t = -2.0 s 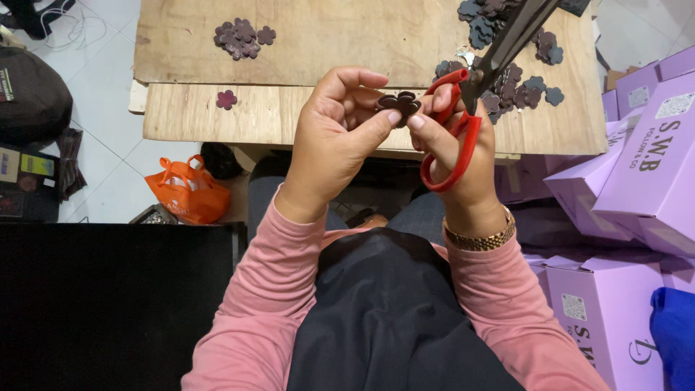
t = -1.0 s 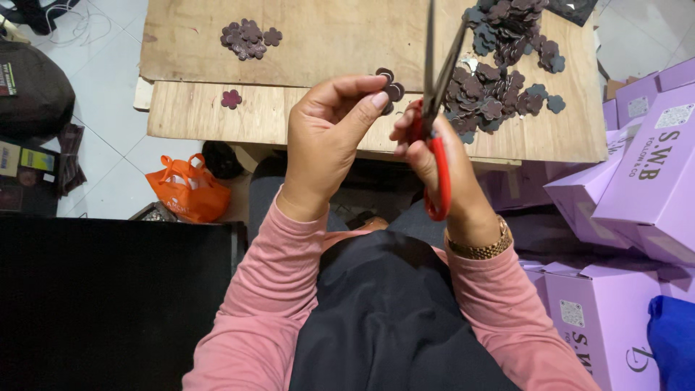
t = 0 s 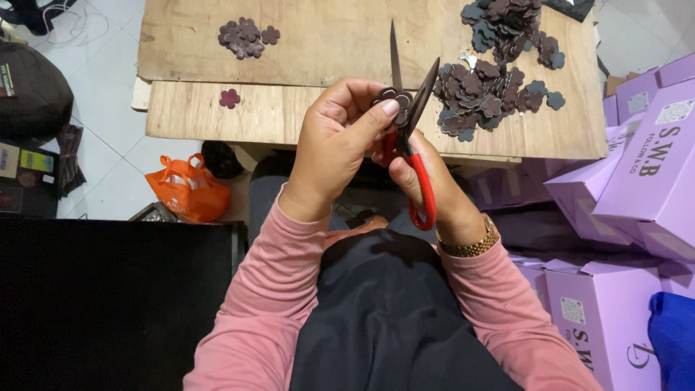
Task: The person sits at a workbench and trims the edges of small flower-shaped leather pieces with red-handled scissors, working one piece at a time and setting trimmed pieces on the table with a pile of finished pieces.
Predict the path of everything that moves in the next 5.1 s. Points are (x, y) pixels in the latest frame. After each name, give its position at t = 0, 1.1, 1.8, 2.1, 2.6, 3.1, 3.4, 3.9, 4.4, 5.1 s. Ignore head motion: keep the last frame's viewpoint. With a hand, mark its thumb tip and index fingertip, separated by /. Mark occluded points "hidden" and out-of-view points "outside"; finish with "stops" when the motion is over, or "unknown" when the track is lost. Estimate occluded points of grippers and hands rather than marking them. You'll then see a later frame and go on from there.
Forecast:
right hand: (399, 167)/(379, 137) (401, 167)/(378, 142) (402, 165)/(377, 146) (402, 164)/(377, 140) (400, 161)/(377, 143) (399, 162)/(379, 152) (397, 162)/(380, 153) (395, 160)/(379, 152) (396, 162)/(375, 152) (391, 162)/(377, 159)

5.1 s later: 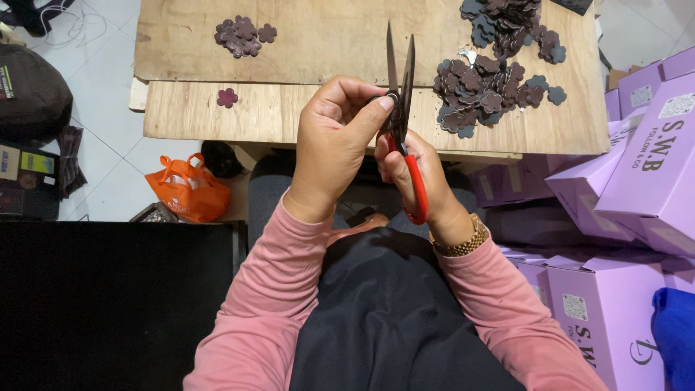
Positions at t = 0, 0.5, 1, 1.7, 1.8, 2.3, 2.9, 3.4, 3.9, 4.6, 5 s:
dark brown leather flower piece: (386, 104) (381, 103) (376, 104) (368, 103) (367, 103) (365, 93) (367, 91) (375, 97) (376, 99) (375, 97) (374, 92)
left hand: (385, 100)/(381, 95) (381, 100)/(377, 94) (378, 97)/(377, 89) (374, 102)/(360, 71) (373, 101)/(360, 68) (369, 99)/(349, 72) (367, 92)/(336, 80) (375, 98)/(346, 89) (378, 101)/(350, 88) (378, 98)/(349, 85) (376, 96)/(351, 81)

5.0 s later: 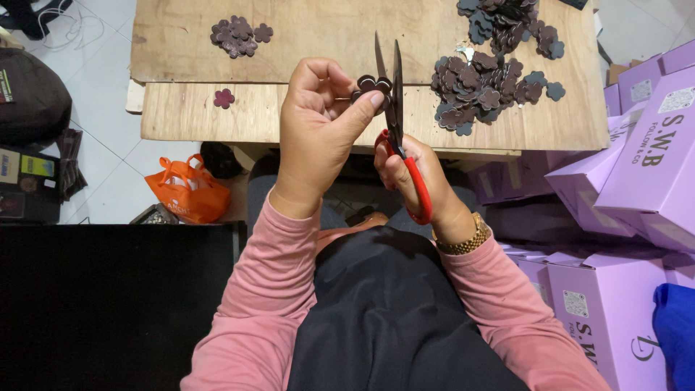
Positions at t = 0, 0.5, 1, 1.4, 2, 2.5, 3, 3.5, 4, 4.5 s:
red-handled scissors: (395, 129) (393, 134) (391, 134) (389, 133) (389, 133) (389, 133) (414, 136) (474, 109) (467, 114) (432, 128)
dark brown leather flower piece: (372, 93) (369, 96) (366, 95) (369, 93) (369, 92) (369, 95) (372, 94) (399, 105) (387, 108) (381, 104)
left hand: (374, 97)/(349, 82) (375, 105)/(371, 87) (373, 105)/(365, 88) (369, 104)/(351, 86) (366, 101)/(343, 85) (364, 103)/(338, 86) (358, 100)/(336, 87) (359, 96)/(367, 85) (385, 110)/(383, 105) (379, 105)/(373, 96)
right hand: (393, 162)/(379, 164) (390, 165)/(378, 167) (385, 167)/(379, 164) (384, 168)/(379, 166) (384, 168)/(379, 163) (382, 171)/(379, 164) (398, 160)/(390, 156) (409, 125)/(426, 117) (412, 135)/(420, 128) (403, 154)/(401, 150)

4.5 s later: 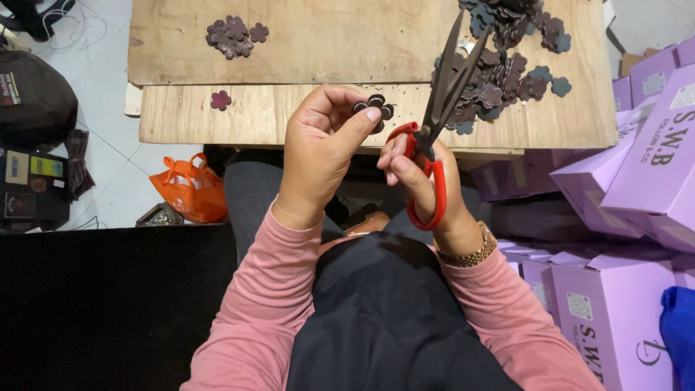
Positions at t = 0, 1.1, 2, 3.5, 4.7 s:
red-handled scissors: (427, 134) (464, 130) (401, 140) (394, 145) (390, 143)
dark brown leather flower piece: (374, 112) (395, 127) (372, 114) (376, 123) (363, 112)
left hand: (371, 113)/(365, 103) (333, 103)/(354, 65) (371, 112)/(373, 103) (377, 119)/(371, 113) (368, 113)/(356, 83)
right hand: (397, 161)/(396, 156) (404, 147)/(415, 136) (368, 174)/(376, 156) (372, 168)/(374, 167) (373, 168)/(377, 169)

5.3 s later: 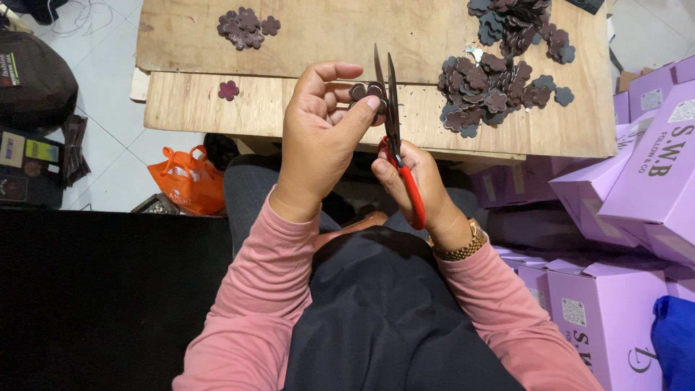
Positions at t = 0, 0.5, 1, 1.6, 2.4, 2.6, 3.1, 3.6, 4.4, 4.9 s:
red-handled scissors: (393, 137) (392, 136) (391, 136) (391, 137) (391, 143) (392, 143) (394, 143) (395, 140) (392, 141) (407, 142)
dark brown leather flower piece: (368, 101) (367, 95) (367, 92) (370, 101) (371, 100) (376, 104) (379, 113) (378, 106) (381, 110) (376, 100)
left hand: (373, 100)/(360, 68) (374, 103)/(351, 61) (370, 102)/(347, 60) (370, 110)/(345, 61) (370, 108)/(344, 58) (375, 113)/(350, 63) (378, 120)/(357, 69) (377, 116)/(351, 62) (373, 115)/(348, 62) (361, 104)/(341, 65)
right hand: (376, 164)/(381, 167) (376, 165)/(380, 168) (374, 166)/(379, 169) (378, 174)/(379, 169) (379, 181)/(378, 171) (377, 182)/(378, 170) (381, 181)/(377, 168) (385, 175)/(380, 169) (387, 179)/(381, 170) (395, 172)/(387, 164)

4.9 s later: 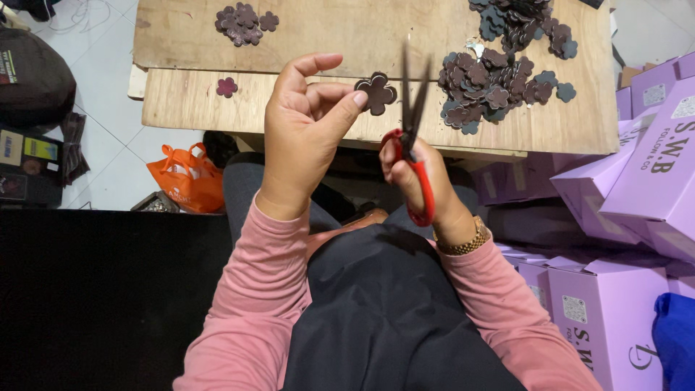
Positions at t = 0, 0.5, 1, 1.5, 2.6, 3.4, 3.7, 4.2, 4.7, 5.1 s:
red-handled scissors: (408, 137) (467, 86) (475, 75) (443, 90) (371, 137) (374, 136) stops
dark brown leather flower piece: (376, 93) (389, 103) (363, 96) (364, 100) (348, 100) (351, 107) (354, 106) (352, 106) (347, 106) (343, 102)
left hand: (361, 98)/(340, 58) (361, 97)/(354, 65) (352, 101)/(352, 107) (357, 107)/(357, 101) (351, 98)/(345, 92) (353, 103)/(345, 101) (357, 104)/(349, 102) (356, 101)/(346, 100) (351, 103)/(343, 97) (350, 102)/(339, 85)
right hand: (396, 168)/(387, 159) (401, 111)/(417, 101) (414, 90)/(413, 95) (379, 112)/(397, 102) (342, 168)/(346, 138) (348, 162)/(353, 149) (353, 157)/(357, 150) (356, 156)/(354, 151) (356, 156)/(357, 154) (355, 156)/(359, 158)

